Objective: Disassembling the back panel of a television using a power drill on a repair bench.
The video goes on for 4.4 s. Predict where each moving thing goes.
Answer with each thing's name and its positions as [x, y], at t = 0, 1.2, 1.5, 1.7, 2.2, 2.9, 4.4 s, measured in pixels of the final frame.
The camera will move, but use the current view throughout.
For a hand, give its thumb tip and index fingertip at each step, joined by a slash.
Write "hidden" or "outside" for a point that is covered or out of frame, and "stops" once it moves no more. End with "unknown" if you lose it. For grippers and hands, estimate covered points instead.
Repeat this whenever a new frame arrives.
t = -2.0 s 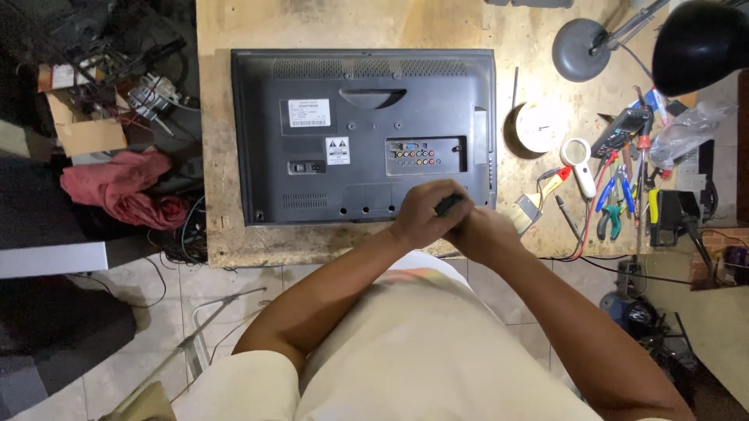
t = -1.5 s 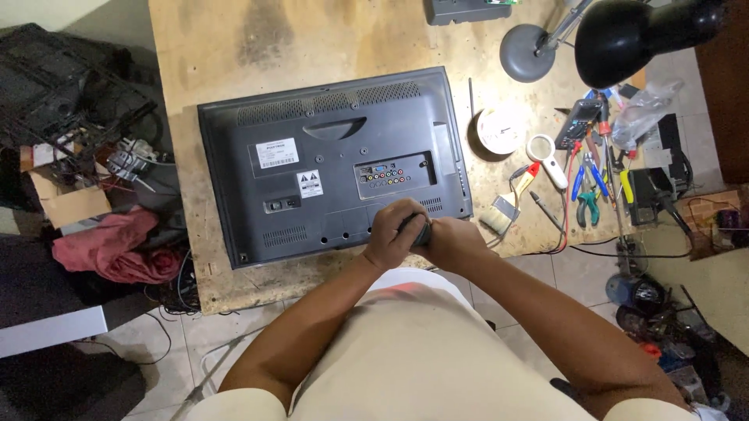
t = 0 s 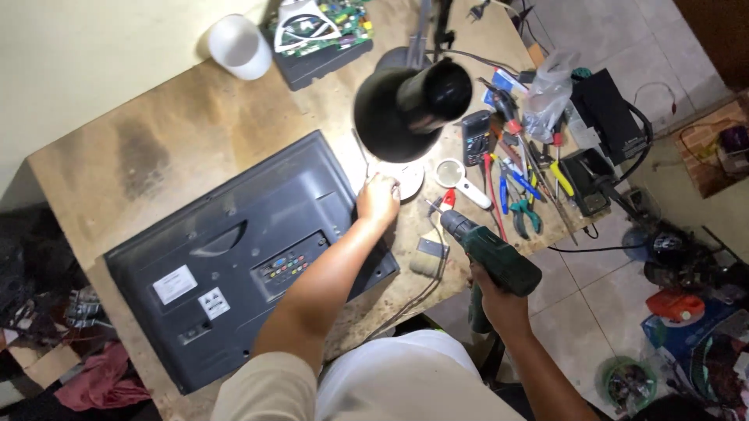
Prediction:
green and black cordless drill: [494, 257] [423, 252] [372, 284] [367, 292] [300, 306] [263, 288] [267, 282]
left hand: [397, 189]/[397, 186] [326, 230]/[329, 228] [286, 271]/[292, 268] [280, 280]/[287, 278] [282, 281]/[286, 276] [281, 267]/[291, 250] [293, 263]/[294, 248]
right hand: [482, 267]/[476, 265] [408, 274]/[416, 269] [364, 309]/[370, 303] [356, 322]/[367, 313] [283, 338]/[317, 318] [248, 322]/[294, 303] [258, 305]/[296, 302]

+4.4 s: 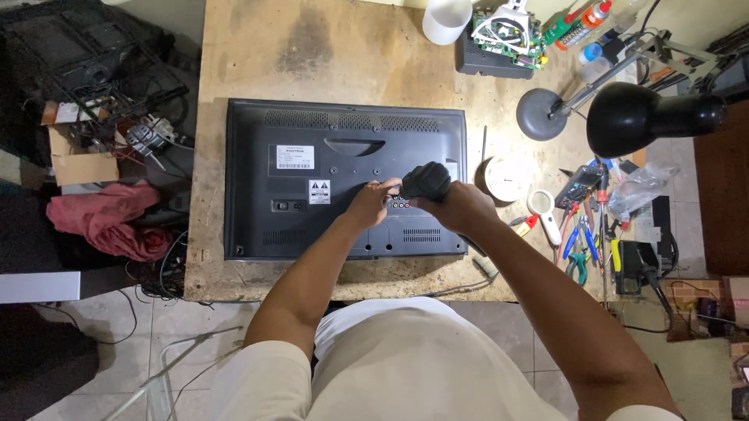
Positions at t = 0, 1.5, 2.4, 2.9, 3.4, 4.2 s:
green and black cordless drill: [428, 184] [433, 190] [583, 278] [571, 274] [486, 245] [402, 306]
left hand: [388, 198]/[402, 185] [380, 212]/[364, 167] [504, 188]/[502, 185] [492, 188]/[498, 185] [393, 172]/[391, 172] [351, 255]/[351, 260]
right hand: [412, 198]/[436, 214] [417, 205]/[443, 222] [574, 271]/[565, 275] [560, 273]/[551, 274] [463, 256]/[461, 261] [386, 325]/[397, 295]

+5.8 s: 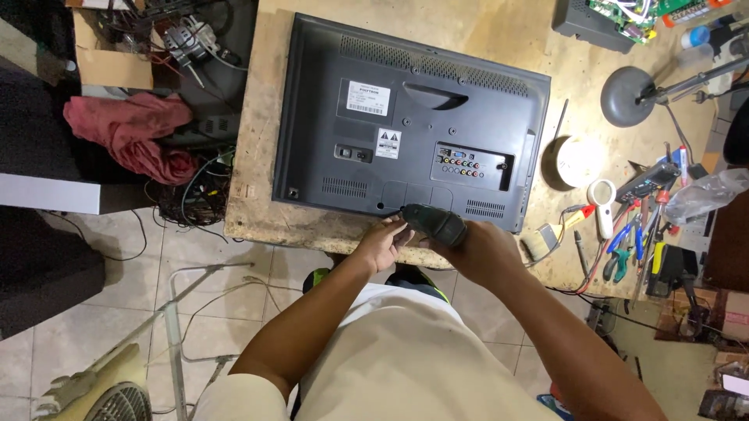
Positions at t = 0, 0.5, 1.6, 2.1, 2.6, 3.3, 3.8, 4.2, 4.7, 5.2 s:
green and black cordless drill: [435, 225] [432, 221] [433, 220] [444, 229] [587, 271] [622, 212] [625, 201] [624, 199] [667, 222] [628, 206]
left hand: [407, 218]/[404, 218] [365, 202]/[347, 215] [355, 200]/[340, 212] [359, 201]/[337, 218] [418, 200]/[411, 180] [547, 161]/[542, 157] [545, 158]/[540, 140] [541, 151]/[539, 144] [549, 161]/[538, 161] [532, 148]/[521, 148]
right hand: [427, 240]/[453, 252] [426, 237]/[449, 248] [423, 237]/[447, 248] [436, 251]/[460, 251] [568, 274]/[564, 277] [617, 202]/[600, 223] [623, 190]/[605, 210] [614, 188]/[608, 206] [660, 215]/[636, 229] [623, 199]/[605, 223]

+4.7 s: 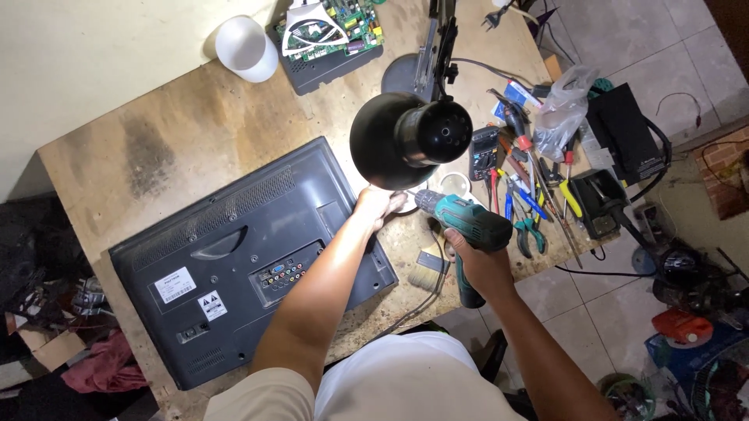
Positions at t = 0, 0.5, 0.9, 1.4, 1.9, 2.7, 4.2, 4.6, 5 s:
green and black cordless drill: [470, 225] [451, 212] [449, 209] [461, 248] [443, 325] [429, 363] [399, 338] [396, 341] [393, 347]
left hand: [400, 183]/[398, 184] [373, 188]/[371, 188] [376, 194]/[373, 195] [389, 194]/[386, 191] [381, 225]/[381, 223] [363, 249]/[366, 245] [296, 298]/[303, 289] [295, 307]/[299, 296] [292, 294]/[292, 274]
right hand: [451, 228]/[453, 245] [432, 217]/[449, 236] [427, 218]/[450, 224] [444, 254]/[448, 256] [425, 340]/[427, 335] [402, 374]/[405, 372] [385, 374]/[399, 351] [367, 377]/[394, 336] [364, 374]/[391, 327]

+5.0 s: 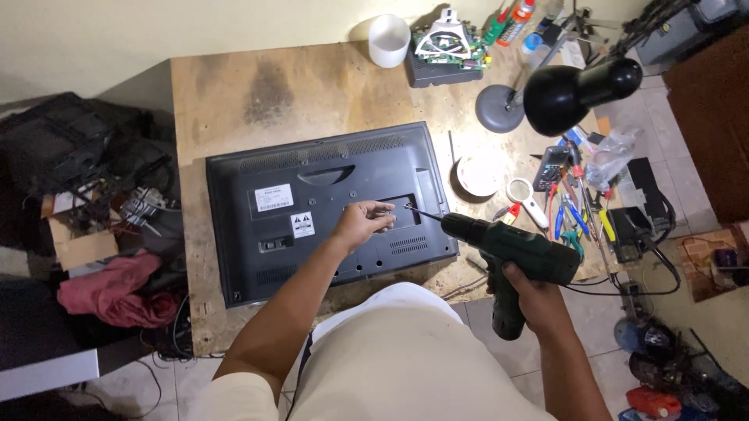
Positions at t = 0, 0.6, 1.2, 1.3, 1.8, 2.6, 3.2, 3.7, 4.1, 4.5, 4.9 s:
green and black cordless drill: [515, 249] [490, 257] [468, 251] [454, 237] [405, 172] [382, 171] [364, 162] stops
left hand: [393, 221]/[393, 206] [387, 218]/[384, 214] [386, 219]/[386, 218] [371, 205]/[383, 216] [349, 259]/[335, 236] stops
right hand: [496, 258]/[501, 245] [468, 273]/[480, 266] [450, 268]/[456, 275] [434, 255]/[443, 265] [385, 189]/[405, 194] [369, 189]/[396, 198] [352, 184]/[378, 188] stops

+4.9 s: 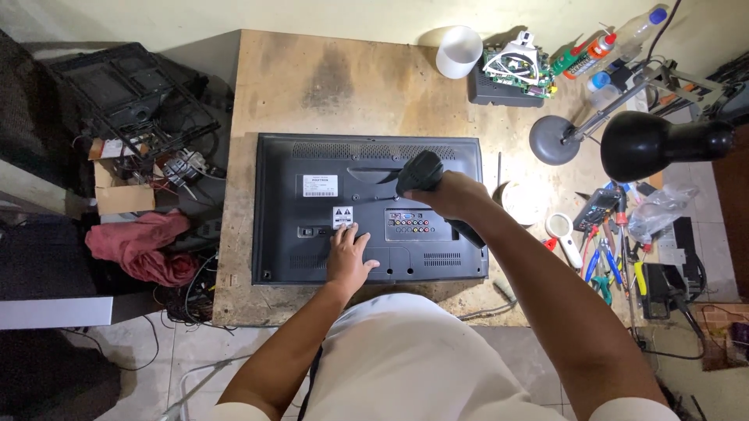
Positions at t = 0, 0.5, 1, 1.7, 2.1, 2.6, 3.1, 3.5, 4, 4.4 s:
green and black cordless drill: [421, 175] [419, 177] [478, 218] [579, 252] [563, 232] [594, 240] [603, 244] [569, 235] [602, 248] [592, 265]
left hand: [375, 262]/[368, 237] [375, 262]/[367, 237] [373, 260]/[363, 234] [508, 221]/[504, 206] [503, 214]/[502, 198] [488, 203]/[489, 194] [498, 199]/[488, 198] [475, 201]/[465, 202] [492, 206]/[489, 208] [487, 209]/[485, 209]
right hand: [407, 194]/[430, 201] [408, 197]/[429, 202] [456, 230]/[472, 243] [564, 245]/[553, 263] [553, 227]/[549, 247] [582, 238]/[570, 251] [591, 241]/[579, 252] [560, 232]/[555, 250] [587, 247]/[580, 257] [580, 271]/[570, 277]

